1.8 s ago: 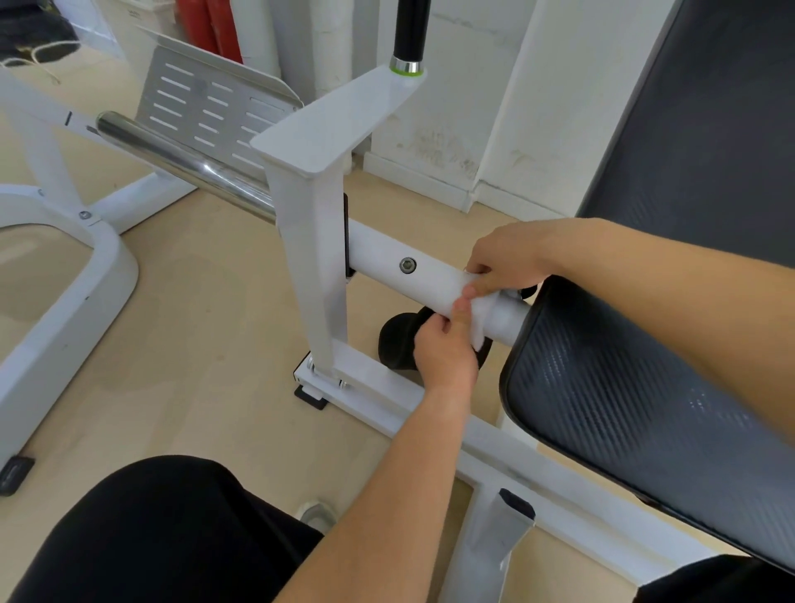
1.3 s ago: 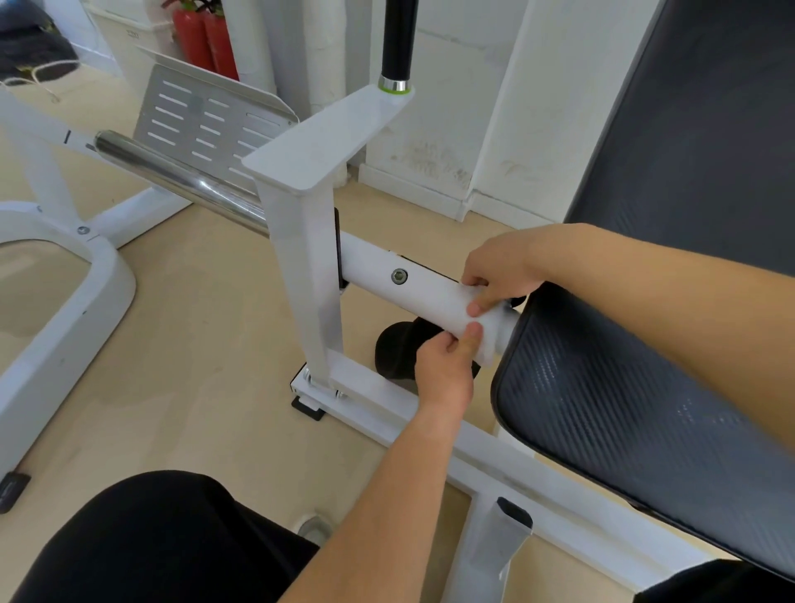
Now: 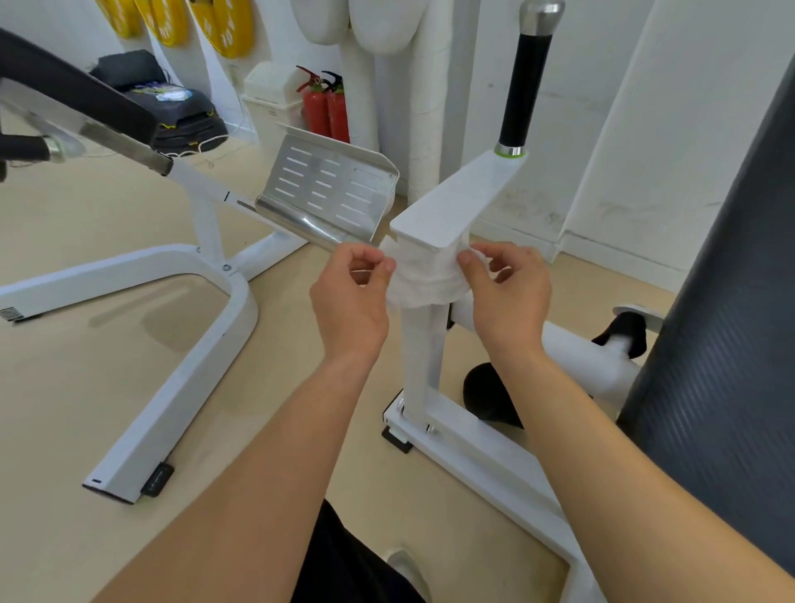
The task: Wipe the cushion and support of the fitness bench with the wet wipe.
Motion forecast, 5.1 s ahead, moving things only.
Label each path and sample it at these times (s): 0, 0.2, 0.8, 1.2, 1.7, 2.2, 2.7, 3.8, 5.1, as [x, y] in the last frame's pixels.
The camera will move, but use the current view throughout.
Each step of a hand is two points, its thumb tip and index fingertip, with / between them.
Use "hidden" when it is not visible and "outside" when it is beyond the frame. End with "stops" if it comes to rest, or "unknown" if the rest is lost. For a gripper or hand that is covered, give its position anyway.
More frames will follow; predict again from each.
white wet wipe: [425, 274] [424, 274] [421, 270] [423, 260] [418, 329] [417, 339] [415, 342] [412, 409] [401, 428]
left hand: [388, 260]/[383, 259] [390, 256]/[398, 243] [400, 266]/[416, 269] [403, 247]/[415, 258] [403, 311]/[404, 328] [403, 319]/[410, 332] [404, 324]/[406, 342] [403, 395]/[404, 407] [392, 406]/[393, 408]
right hand: [467, 253]/[468, 247] [467, 249]/[461, 232] [437, 279]/[464, 251] [434, 271]/[465, 244] [430, 332]/[453, 310] [430, 347]/[452, 326] [422, 341]/[447, 326] [422, 406]/[446, 388] [421, 423]/[423, 414]

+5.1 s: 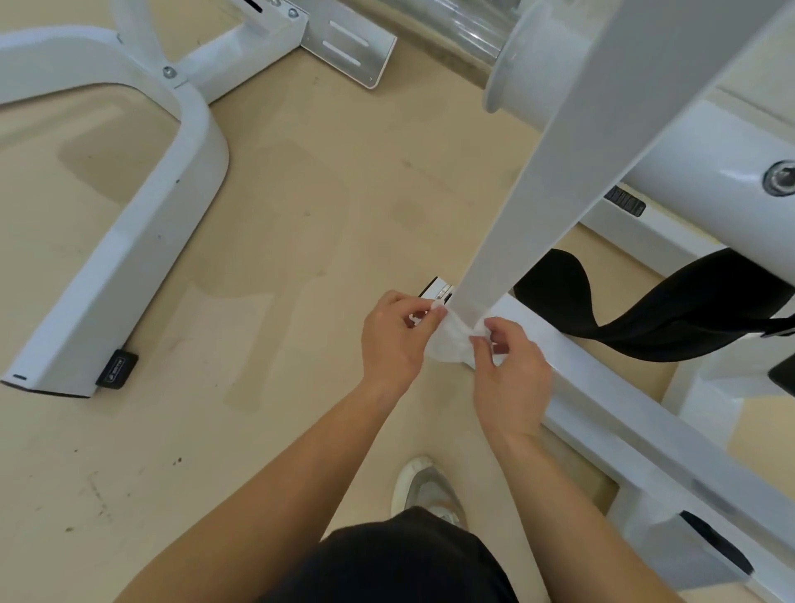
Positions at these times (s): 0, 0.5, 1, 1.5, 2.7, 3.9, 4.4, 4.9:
white wet wipe: [452, 338] [456, 333] [471, 326] [457, 288] [567, 338] [592, 367] [585, 363] [628, 400]
left hand: [440, 307]/[440, 309] [453, 336]/[454, 322] [462, 321]/[461, 322] [441, 293]/[455, 282] [481, 345]/[474, 351] [522, 396]/[578, 364] [529, 398]/[576, 361] [565, 430]/[607, 386]
right hand: [482, 334]/[484, 322] [478, 341]/[462, 322] [494, 339]/[481, 325] [504, 337]/[489, 329] [547, 418]/[571, 357] [581, 447]/[595, 374] [585, 445]/[593, 375] [625, 481]/[651, 411]

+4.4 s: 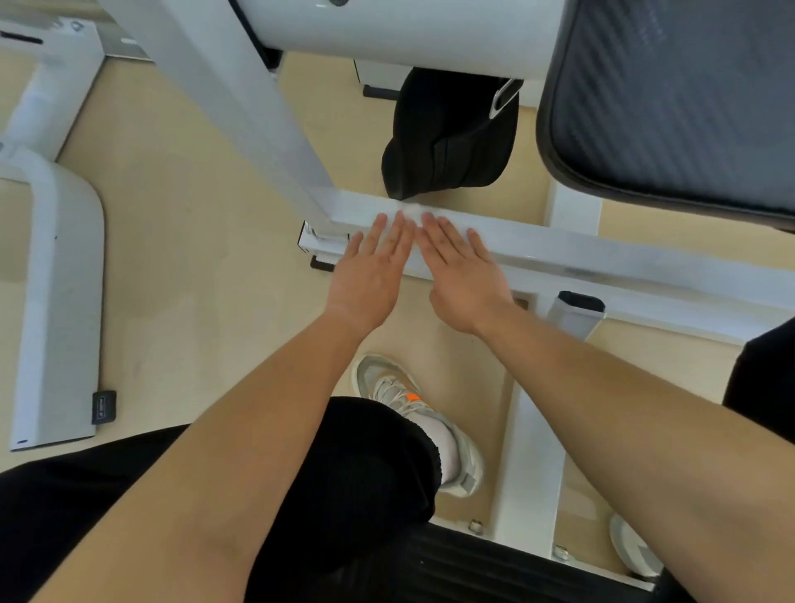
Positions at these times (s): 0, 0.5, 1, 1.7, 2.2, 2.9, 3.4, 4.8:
white wet wipe: [414, 215] [458, 227] [621, 260] [512, 234] [717, 270] outside outside outside
left hand: [386, 266]/[406, 217] [424, 276]/[439, 225] [566, 296]/[603, 248] [484, 289]/[493, 227] [657, 309]/[700, 256] [736, 318]/[781, 266] outside outside
right hand: [445, 280]/[426, 222] [485, 291]/[478, 227] [630, 326]/[648, 261] [539, 298]/[535, 233] [719, 347]/[744, 275] outside outside outside

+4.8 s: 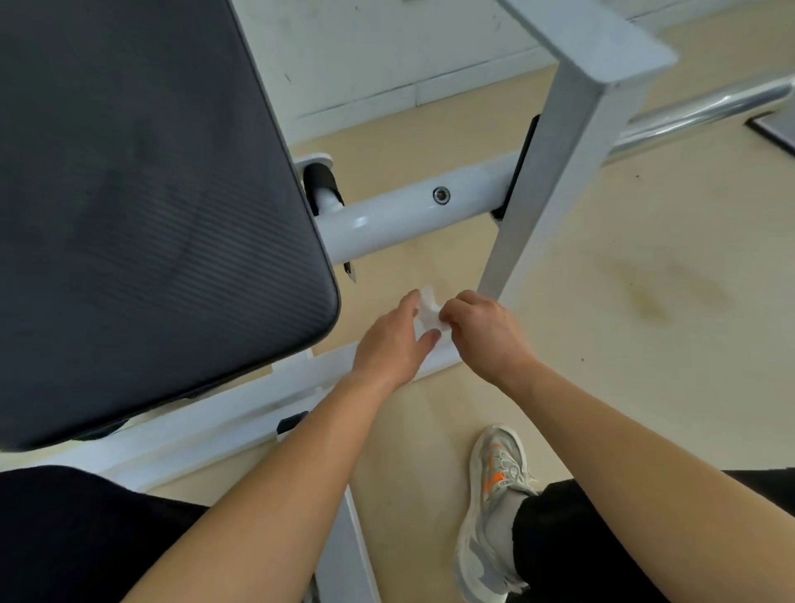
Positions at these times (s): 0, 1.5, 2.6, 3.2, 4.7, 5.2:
white wet wipe: [429, 313] [417, 192] [421, 194] [363, 213] [438, 195] [468, 186]
left hand: [436, 326]/[419, 289] [365, 237]/[387, 214] [411, 225]/[405, 167] [423, 285]/[359, 229] [399, 232]/[433, 178] [412, 198]/[465, 173]
right hand: [464, 321]/[445, 317] [462, 220]/[432, 201] [446, 235]/[427, 170] [422, 266]/[377, 204] [438, 297]/[451, 219] [418, 263]/[465, 213]

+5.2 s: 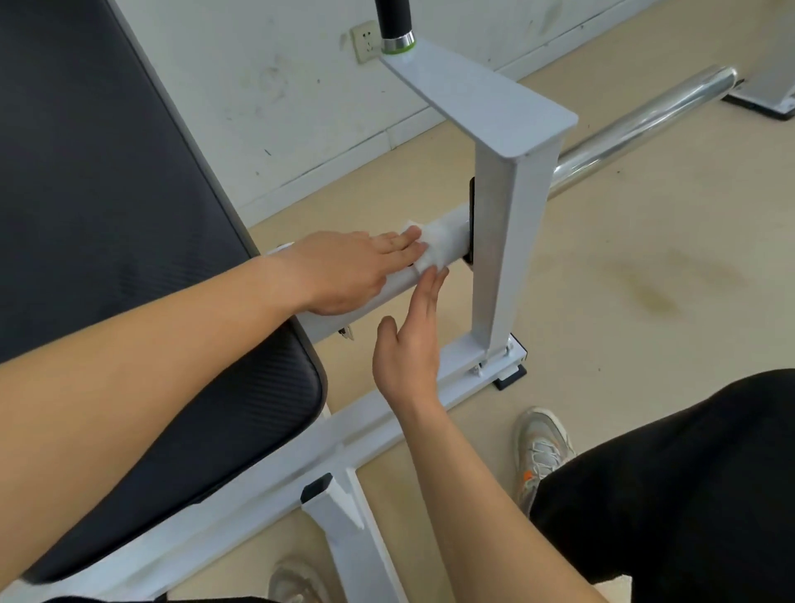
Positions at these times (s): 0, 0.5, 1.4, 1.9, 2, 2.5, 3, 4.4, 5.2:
white wet wipe: [430, 245] [449, 238] [354, 293] [364, 299] [376, 287] [347, 308] [397, 270] [453, 211] [506, 118]
left hand: [378, 268]/[424, 234] [411, 249]/[446, 221] [367, 290]/[345, 265] [370, 283]/[354, 272] [382, 275]/[364, 265] [350, 295]/[333, 283] [393, 268]/[377, 254] [453, 199]/[438, 194] [452, 105]/[450, 116]
right hand: [398, 324]/[433, 268] [403, 291]/[449, 252] [374, 332]/[370, 308] [375, 295]/[380, 307] [389, 286]/[396, 293] [354, 312]/[359, 317] [405, 279]/[409, 285] [467, 232]/[488, 236] [564, 74]/[530, 85]

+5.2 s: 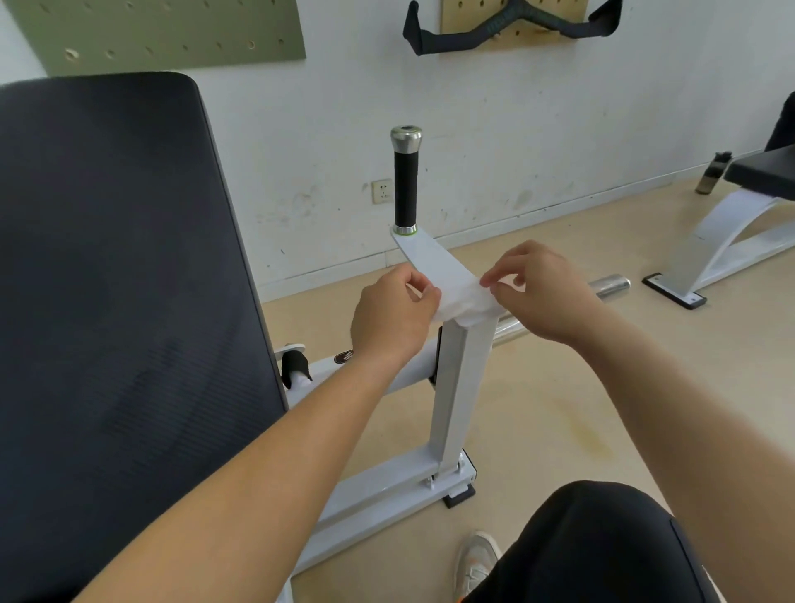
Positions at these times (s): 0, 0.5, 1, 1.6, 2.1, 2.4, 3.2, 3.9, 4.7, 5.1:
white wet wipe: [463, 302] [481, 312] [452, 290] [415, 238] [443, 279] [466, 302] [418, 236] [412, 166] [406, 228] [400, 206]
left hand: [431, 287]/[429, 294] [469, 322]/[461, 294] [450, 304]/[450, 278] [413, 256]/[416, 236] [444, 309]/[450, 280] [476, 341]/[476, 304] [416, 253]/[420, 244] [397, 166]/[393, 165] [398, 220]/[397, 221] [396, 192]/[396, 191]
right hand: [499, 285]/[479, 286] [508, 331]/[470, 295] [487, 311]/[455, 278] [436, 262]/[417, 240] [492, 316]/[452, 281] [528, 355]/[480, 305] [441, 255]/[416, 242] [432, 158]/[422, 148] [414, 219]/[417, 221] [412, 196]/[398, 192]

